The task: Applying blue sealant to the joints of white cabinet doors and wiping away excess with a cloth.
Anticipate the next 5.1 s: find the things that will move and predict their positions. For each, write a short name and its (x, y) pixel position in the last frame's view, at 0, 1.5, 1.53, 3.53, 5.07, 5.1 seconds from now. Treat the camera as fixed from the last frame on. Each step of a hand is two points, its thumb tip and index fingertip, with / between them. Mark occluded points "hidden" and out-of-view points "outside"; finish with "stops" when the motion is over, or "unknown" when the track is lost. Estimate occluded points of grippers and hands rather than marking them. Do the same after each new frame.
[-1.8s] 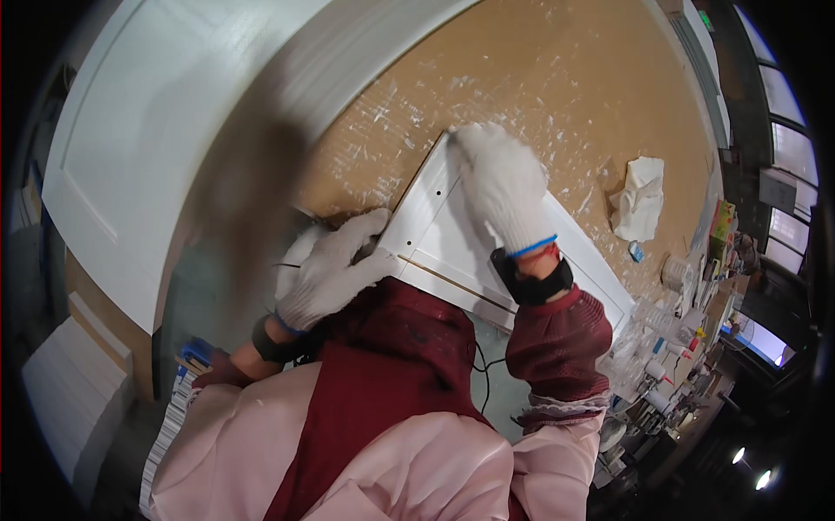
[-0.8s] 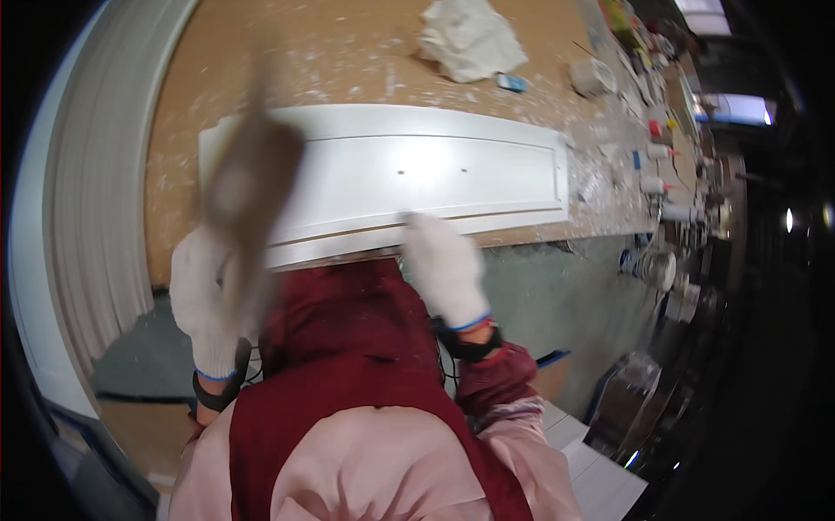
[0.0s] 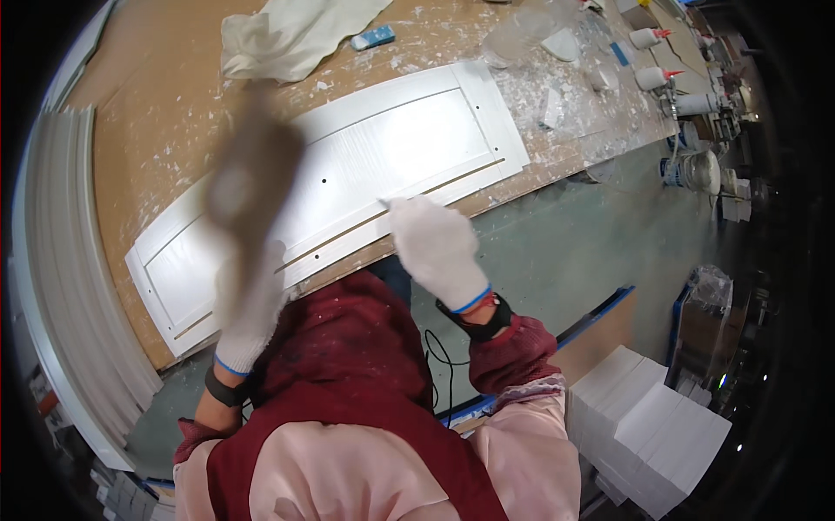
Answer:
white cabinet door panel: (333, 182) (312, 226) (312, 226) (293, 225) (257, 228) (254, 230)
small metal scraper blade: (385, 203) (440, 114) (437, 113) (479, 125) (344, 152) (324, 162)
left hand: (279, 295)/(276, 244) (300, 311)/(300, 261) (300, 311)/(300, 261) (308, 297)/(309, 254) (165, 306)/(139, 298) (166, 307)/(140, 299)
right hand: (410, 219)/(402, 210) (463, 121)/(458, 114) (462, 122)/(457, 114) (480, 143)/(490, 142) (341, 170)/(359, 177) (320, 178)/(338, 186)

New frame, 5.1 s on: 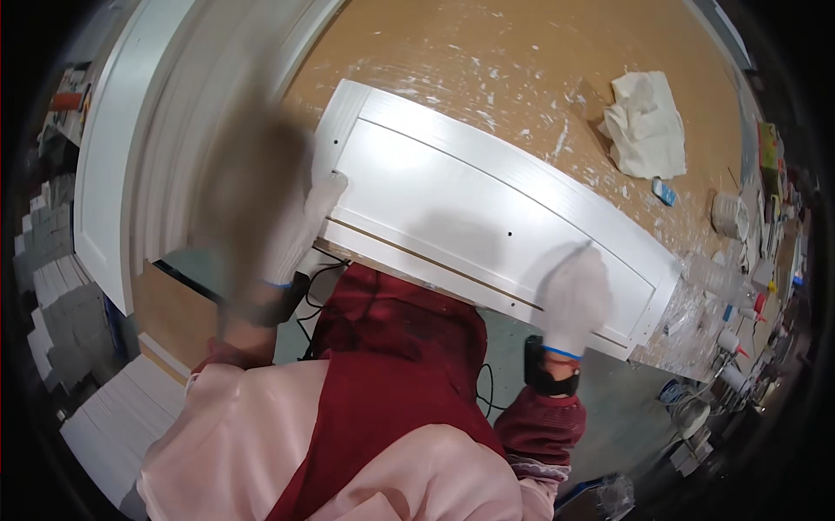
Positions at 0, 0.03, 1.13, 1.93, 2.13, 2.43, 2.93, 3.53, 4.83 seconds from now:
white cabinet door panel: (493, 224) (492, 224) (459, 213) (474, 217) (502, 229) (495, 225) (530, 254) (550, 266) (525, 243)
small metal scraper blade: (588, 244) (575, 236) (388, 257) (370, 163) (443, 166) (570, 310) (547, 368) (495, 310) hidden
left hand: (332, 180)/(300, 137) (332, 182)/(301, 140) (294, 206)/(291, 188) (311, 175)/(307, 164) (321, 185)/(319, 158) (309, 202)/(301, 176) (424, 296)/(452, 263) (508, 330)/(499, 323) (461, 286)/(480, 245)
right hand: (578, 254)/(577, 266) (563, 244)/(563, 258) (408, 274)/(408, 255) (388, 184)/(388, 178) (442, 186)/(451, 184) (558, 324)/(561, 315) (543, 370)/(550, 361) (478, 324)/(487, 297) (611, 351)/(626, 351)

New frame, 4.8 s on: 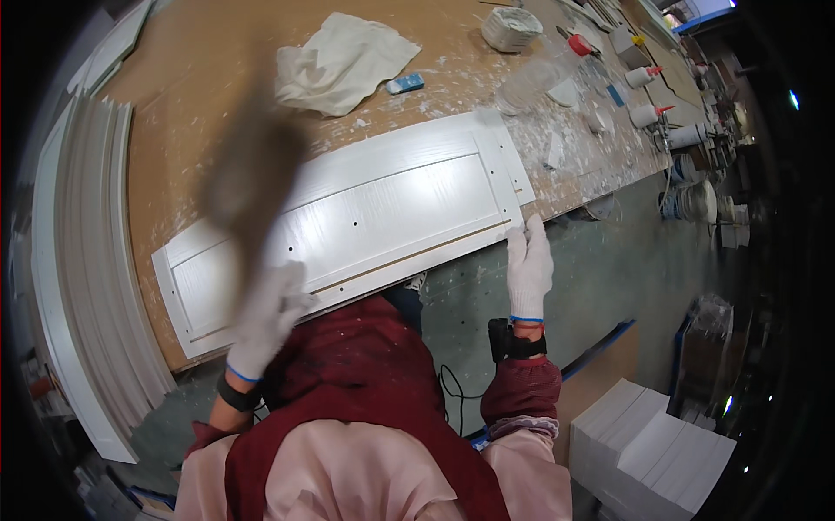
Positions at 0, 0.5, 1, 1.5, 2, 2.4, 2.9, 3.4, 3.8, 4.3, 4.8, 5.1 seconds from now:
white cabinet door panel: (333, 233) (330, 234) (357, 265) (350, 271) (324, 228) (301, 251) (293, 255) (332, 245) (370, 240) stops
small metal scraper blade: hidden hidden hidden hidden hidden hidden (255, 273) (317, 228) (412, 159) (424, 159) stops
blue-sleeved white eraser-like stick: (404, 83) (404, 83) (404, 83) (404, 83) (404, 83) (404, 83) (443, 93) (482, 106) (555, 277) (505, 163) (477, 136) (480, 138)
left hand: (310, 304)/(293, 267) (175, 289)/(176, 296) (91, 320)/(113, 306) (133, 318)/(157, 327) (130, 293)/(148, 298) (147, 286)/(141, 276) (271, 280)/(261, 273) (323, 240)/(311, 225) (422, 178)/(409, 151) (430, 178)/(408, 161) (435, 183)/(413, 157) (439, 183)/(418, 157)
right hand: (510, 231)/(531, 217) (501, 192)/(518, 194) (558, 201)/(570, 194) (568, 218)/(551, 223) (534, 138)/(526, 140) (476, 120)/(480, 116) (396, 81)/(398, 72) (466, 126)/(476, 102) (553, 289)/(561, 266) (507, 163)/(510, 146) (473, 139)/(469, 119) (476, 138)/(471, 120)

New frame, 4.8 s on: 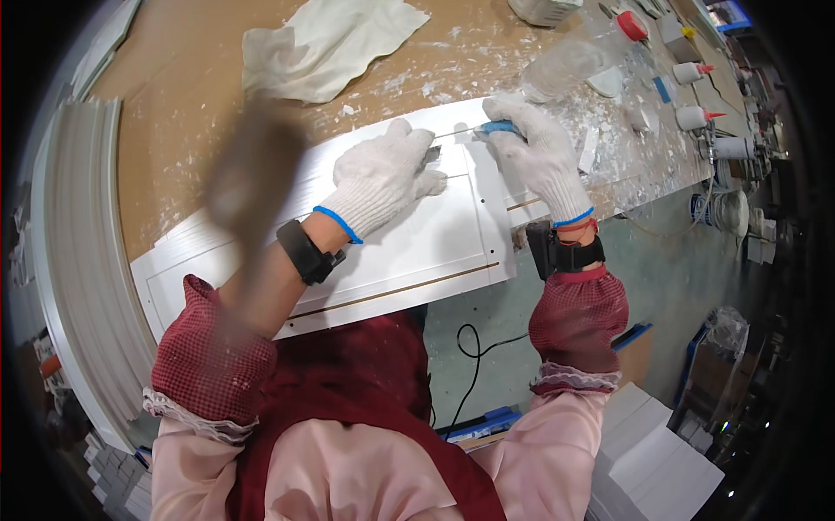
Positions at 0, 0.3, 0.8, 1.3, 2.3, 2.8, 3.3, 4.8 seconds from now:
blue-sleeved white eraser-like stick: (497, 129) (501, 131) (501, 124) (621, 140) (603, 153) (589, 139) (491, 131) (481, 137)
right hand: (491, 134)/(487, 109) (495, 133)/(490, 109) (495, 131)/(489, 106) (618, 141)/(625, 123) (600, 148)/(611, 138) (588, 144)/(593, 126) (497, 133)/(489, 111) (491, 134)/(481, 119)

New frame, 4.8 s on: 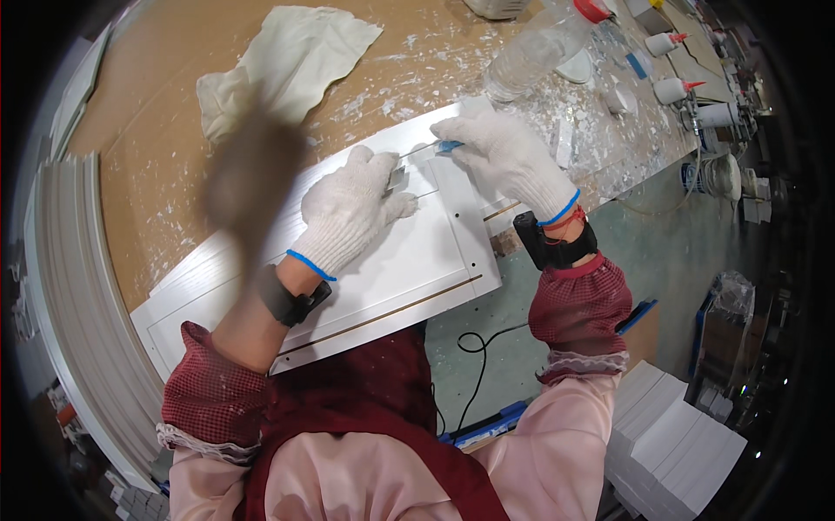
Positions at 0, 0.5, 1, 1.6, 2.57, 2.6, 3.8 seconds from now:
blue-sleeved white eraser-like stick: (447, 146) (448, 146) (567, 132) (577, 145) (461, 138) (463, 136) (538, 132)
right hand: (455, 143)/(442, 129) (455, 144)/(443, 129) (555, 141)/(557, 119) (570, 147)/(578, 133) (458, 141)/(452, 120) (459, 139)/(453, 118) (535, 140)/(538, 114)

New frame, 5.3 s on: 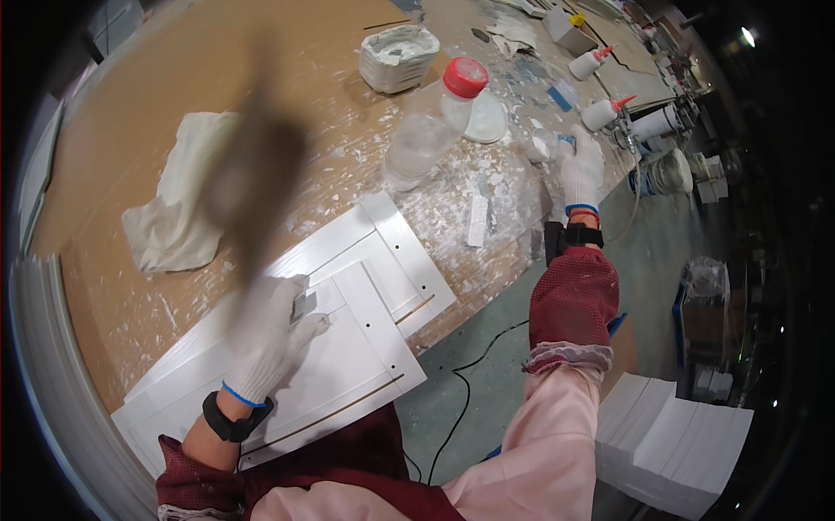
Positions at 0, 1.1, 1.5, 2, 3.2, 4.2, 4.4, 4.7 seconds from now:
small metal scraper blade: (305, 303) (311, 292) (308, 287) (312, 278) (309, 275) (311, 279) (315, 275) (317, 273)
blue-sleeved white eraser-like stick: (565, 141) (507, 185) (489, 312) (459, 359) (446, 326) (450, 347) (427, 411) (416, 406)
left hand: (324, 327)/(302, 287) (318, 315)/(298, 287) (326, 315)/(304, 276) (325, 307)/(302, 268) (323, 305)/(301, 263) (328, 306)/(298, 282) (325, 300)/(301, 279) (325, 301)/(305, 271)
right hand: (560, 143)/(570, 129) (491, 196)/(498, 178) (489, 323)/(496, 296) (460, 367)/(468, 341) (446, 337)/(453, 308) (447, 361)/(456, 331) (422, 419)/(438, 398) (401, 410)/(430, 395)

